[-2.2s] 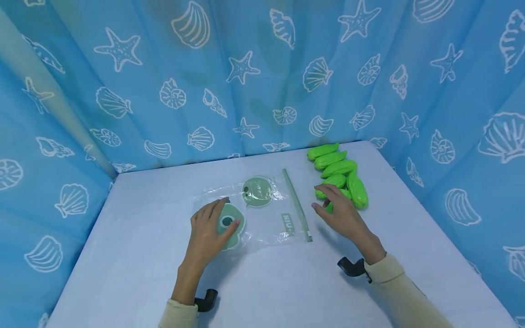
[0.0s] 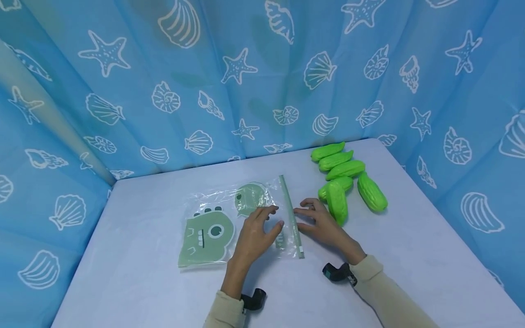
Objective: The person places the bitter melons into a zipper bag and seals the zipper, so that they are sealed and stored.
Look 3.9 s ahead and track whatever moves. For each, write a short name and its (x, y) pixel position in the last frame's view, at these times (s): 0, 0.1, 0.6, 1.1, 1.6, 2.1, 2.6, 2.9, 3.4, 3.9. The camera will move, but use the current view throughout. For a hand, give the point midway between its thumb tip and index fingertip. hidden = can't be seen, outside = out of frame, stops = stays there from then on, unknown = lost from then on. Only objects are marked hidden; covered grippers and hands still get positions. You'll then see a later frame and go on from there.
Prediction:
left hand: (284, 213) (285, 213) (291, 213) (296, 209) (293, 207) (292, 208) (281, 205) (277, 204) (271, 200) (266, 200)

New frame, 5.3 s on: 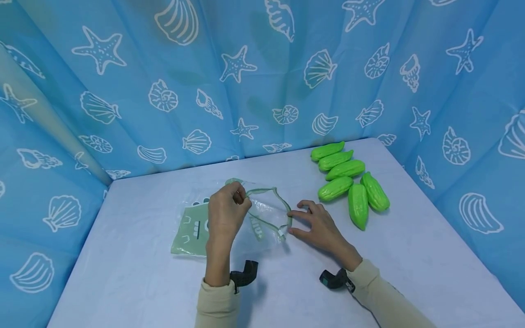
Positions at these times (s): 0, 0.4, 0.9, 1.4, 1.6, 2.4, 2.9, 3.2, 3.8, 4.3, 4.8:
clear zipper bag with green dinosaur print: (241, 226) (234, 233) (239, 234) (237, 234) (236, 233) (232, 224) (233, 217) (233, 218) (232, 218) stops
green toy bitter melon: (358, 206) (358, 206) (358, 206) (358, 206) (358, 207) (369, 211) (375, 192) (356, 181) (309, 175) (274, 181) (264, 213)
left hand: (249, 198) (248, 195) (258, 196) (260, 195) (259, 194) (245, 183) (245, 181) stops
right hand: (292, 220) (291, 219) (299, 211) (357, 182) (361, 183) (363, 203) (372, 181) (357, 170) (322, 168) (286, 176) (302, 181)

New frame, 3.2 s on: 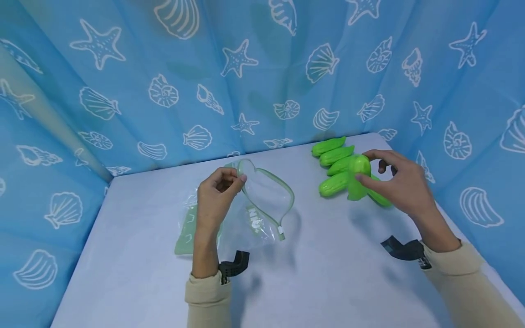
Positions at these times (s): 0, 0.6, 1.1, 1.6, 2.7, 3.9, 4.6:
green toy bitter melon: (358, 177) (312, 171) (276, 178) (267, 210) (250, 215) (217, 226) (219, 224)
green toy bitter melon: (380, 194) (380, 194) (380, 194) (380, 194) (380, 194) (386, 191) (370, 178)
left hand: (247, 177) (249, 176) (251, 175) (250, 175) (225, 171) (217, 172) (220, 171)
right hand: (359, 166) (324, 165) (289, 172) (304, 177) (374, 178) (392, 190) (389, 180)

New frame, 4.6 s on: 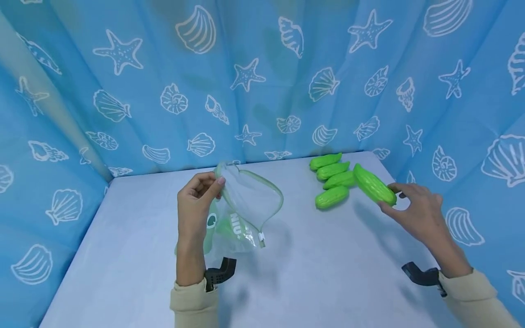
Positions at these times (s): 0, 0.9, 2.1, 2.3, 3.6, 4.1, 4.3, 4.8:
green toy bitter melon: (225, 227) (226, 228) (226, 230) (229, 230) (231, 237) stops
green toy bitter melon: (374, 185) (345, 181) (293, 188) (290, 191) (261, 213) stops
green toy bitter melon: (332, 197) (332, 197) (332, 197) (332, 197) (332, 197) (327, 203) stops
left hand: (227, 176) (230, 177) (234, 178) (237, 179) (244, 179) stops
right hand: (383, 194) (359, 188) (313, 188) (308, 190) (327, 187) (323, 199) stops

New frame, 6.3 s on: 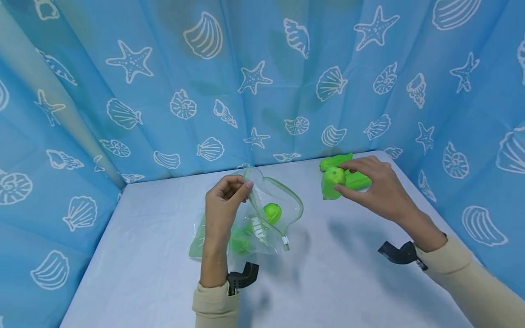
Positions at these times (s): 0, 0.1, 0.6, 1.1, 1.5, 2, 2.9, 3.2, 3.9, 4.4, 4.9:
green toy bitter melon: (332, 182) (331, 183) (324, 184) (314, 185) (298, 187) (248, 236) (251, 230) (253, 229) (253, 230) (254, 233) (256, 235)
left hand: (254, 181) (254, 181) (254, 181) (257, 180) (257, 180) (258, 184) (258, 181) (259, 181) (259, 181) (261, 184) (266, 184)
right hand: (339, 179) (339, 178) (334, 178) (324, 177) (308, 180) (305, 186) (345, 177) (348, 180) (351, 184) (358, 184) (358, 182)

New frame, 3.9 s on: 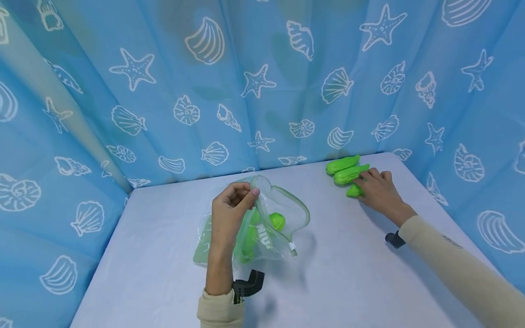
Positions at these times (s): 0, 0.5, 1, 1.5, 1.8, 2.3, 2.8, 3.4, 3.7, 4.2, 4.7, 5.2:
green toy bitter melon: (356, 190) (364, 190) (368, 191) (352, 191) (342, 192) (323, 200) (291, 212) (287, 235) (291, 234) (290, 239) (292, 236) (288, 209)
left hand: (260, 188) (263, 190) (268, 190) (268, 190) (268, 191) (270, 192) (270, 191) (270, 191) (271, 192) (269, 193) (268, 194) (266, 187)
right hand: (358, 189) (365, 189) (365, 188) (353, 187) (346, 187) (329, 189) (299, 196) (321, 188) (337, 182) (349, 177) stops

